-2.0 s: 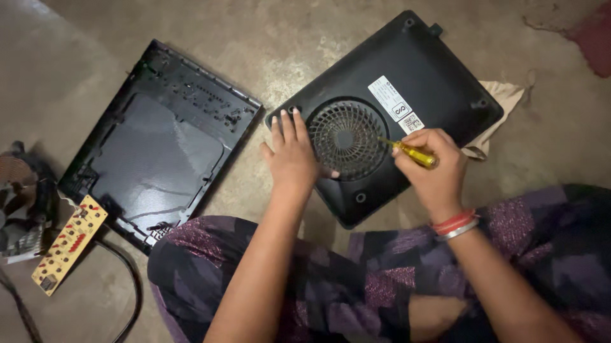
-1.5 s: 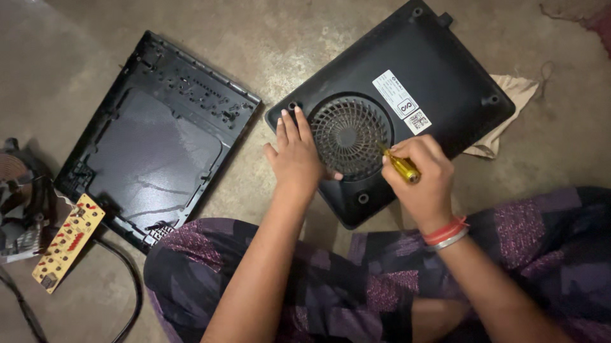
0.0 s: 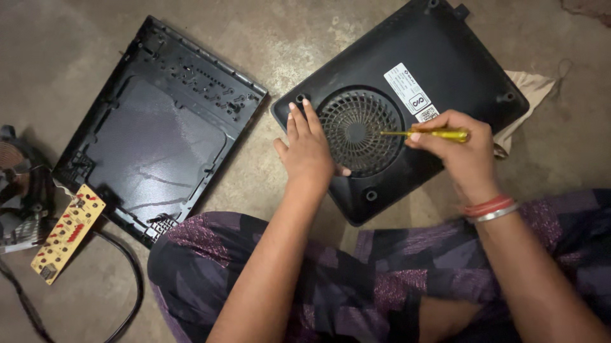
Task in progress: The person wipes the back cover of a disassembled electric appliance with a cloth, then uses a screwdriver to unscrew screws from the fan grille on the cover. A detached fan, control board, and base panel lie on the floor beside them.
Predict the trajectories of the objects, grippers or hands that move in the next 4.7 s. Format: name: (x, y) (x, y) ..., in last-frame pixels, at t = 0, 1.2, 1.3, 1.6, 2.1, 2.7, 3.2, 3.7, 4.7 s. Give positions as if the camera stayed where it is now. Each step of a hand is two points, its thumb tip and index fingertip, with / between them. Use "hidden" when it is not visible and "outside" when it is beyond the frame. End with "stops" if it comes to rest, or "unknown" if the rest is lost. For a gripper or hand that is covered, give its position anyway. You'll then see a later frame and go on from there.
yellow screwdriver: (428, 134) (405, 143) (391, 150) (436, 144) (421, 143) (399, 158) (419, 150) (418, 141) (416, 133)
left hand: (347, 177)/(301, 100) (349, 174)/(303, 98) (349, 175)/(304, 99) (351, 176)/(304, 98) (368, 145)/(362, 139) (351, 168)/(306, 102) (351, 167)/(309, 107) (346, 169)/(305, 108) (346, 172)/(304, 108)
right hand: (416, 136)/(419, 128) (414, 136)/(412, 135) (394, 148)/(393, 145) (428, 142)/(431, 136) (424, 141)/(422, 134) (391, 159)/(400, 151) (408, 149)/(419, 146) (409, 142)/(417, 137) (416, 131)/(424, 124)

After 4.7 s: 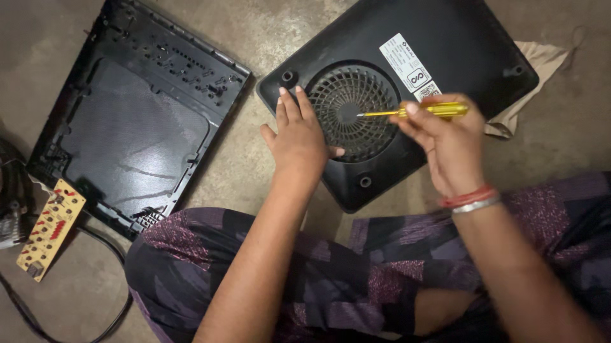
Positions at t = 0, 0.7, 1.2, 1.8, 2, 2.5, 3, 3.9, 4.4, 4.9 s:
yellow screwdriver: (415, 111) (399, 125) (407, 121) (420, 111) (417, 125) (372, 155) (410, 136) (430, 106) (409, 118) (400, 127)
left hand: (341, 155)/(294, 87) (342, 156)/(295, 87) (343, 155)/(295, 87) (342, 153)/(295, 87) (342, 153)/(294, 87) (341, 154)/(293, 87) (342, 155)/(294, 87) (320, 116)/(313, 116) (343, 157)/(298, 78) (347, 157)/(301, 78)
right hand: (415, 110)/(424, 102) (384, 120)/(404, 113) (389, 116)/(414, 111) (416, 104)/(440, 105) (409, 122)/(436, 124) (368, 155)/(374, 149) (395, 132)/(415, 132) (429, 106)/(442, 93) (393, 115)/(402, 109) (384, 121)/(391, 118)

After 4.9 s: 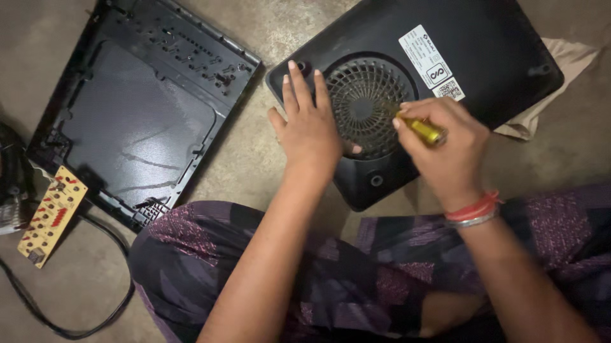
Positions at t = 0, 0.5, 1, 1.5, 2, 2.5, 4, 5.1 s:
yellow screwdriver: (416, 125) (409, 121) (429, 112) (431, 120) (425, 123) (411, 128) (424, 127) (424, 71)
left hand: (357, 153)/(313, 69) (355, 152)/(313, 69) (357, 155)/(312, 68) (356, 154)/(312, 69) (355, 156)/(311, 70) (354, 155)/(311, 68) (377, 105)/(365, 116) (362, 150)/(297, 66)
right hand: (399, 118)/(407, 115) (400, 120)/(405, 114) (410, 111)/(425, 107) (415, 125)/(423, 112) (418, 124)/(419, 111) (404, 131)/(402, 117) (424, 135)/(423, 119) (413, 73)/(431, 53)

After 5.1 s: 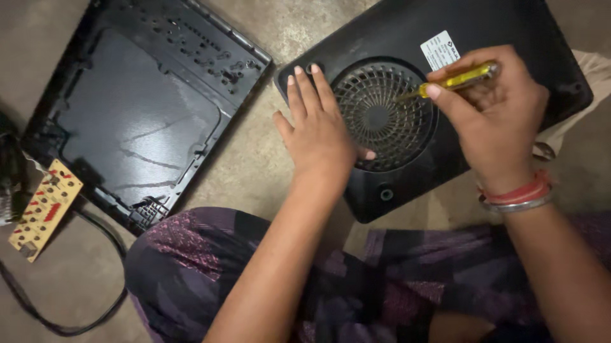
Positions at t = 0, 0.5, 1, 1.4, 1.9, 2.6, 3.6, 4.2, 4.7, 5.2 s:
yellow screwdriver: (447, 83) (441, 79) (446, 75) (459, 73) (557, 108) (466, 133) (443, 153) (455, 133) (451, 128) (434, 116)
left hand: (371, 158)/(308, 67) (371, 159)/(308, 67) (370, 159)/(306, 66) (382, 138)/(370, 65) (338, 115)/(318, 56) (362, 151)/(304, 59) (359, 163)/(304, 69) (357, 162)/(300, 69) (358, 157)/(300, 64) (360, 147)/(304, 53)
right hand: (435, 84)/(457, 64) (428, 84)/(444, 61) (434, 77)/(459, 62) (457, 66)/(480, 54) (555, 97)/(585, 90) (442, 130)/(453, 125) (421, 149)/(432, 142) (440, 132)/(443, 124) (450, 124)/(449, 115) (455, 124)/(419, 108)

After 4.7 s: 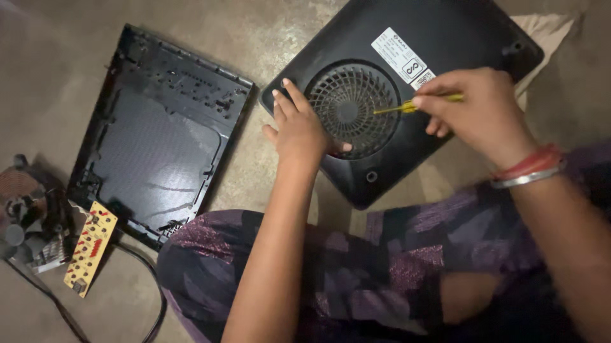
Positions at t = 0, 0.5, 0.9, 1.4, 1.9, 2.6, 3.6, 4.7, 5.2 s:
yellow screwdriver: (420, 104) (405, 98) (408, 92) (402, 91) (381, 111) (411, 104) (413, 102) (394, 113) (393, 136)
left hand: (350, 151)/(281, 81) (350, 142)/(283, 72) (349, 137)/(283, 68) (350, 131)/(284, 65) (351, 129)/(285, 64) (353, 130)/(285, 63) (354, 131)/(286, 64) (351, 130)/(285, 62) (361, 136)/(355, 104)
right hand: (417, 101)/(417, 94) (424, 100)/(391, 95) (405, 93)/(388, 93) (409, 96)/(393, 92) (388, 125)/(388, 109) (405, 99)/(393, 100) (420, 110)/(406, 98) (388, 117)/(378, 103) (396, 151)/(399, 133)

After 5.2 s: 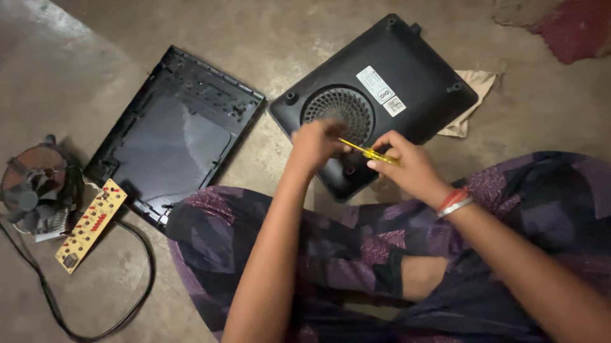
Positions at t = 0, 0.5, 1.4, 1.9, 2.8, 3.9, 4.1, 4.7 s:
yellow screwdriver: (370, 153) (394, 128) (400, 105) (397, 135) (388, 148) (388, 138) (396, 129) (375, 131)
left hand: (345, 153)/(342, 128) (321, 134)/(321, 142) (334, 159)/(284, 96) stops
right hand: (371, 164)/(375, 150) (401, 130)/(397, 127) (388, 104)/(387, 99) (376, 138)/(381, 131) (366, 147)/(372, 146) (371, 135)/(376, 132) (370, 127)/(376, 128) (356, 126)/(361, 123)

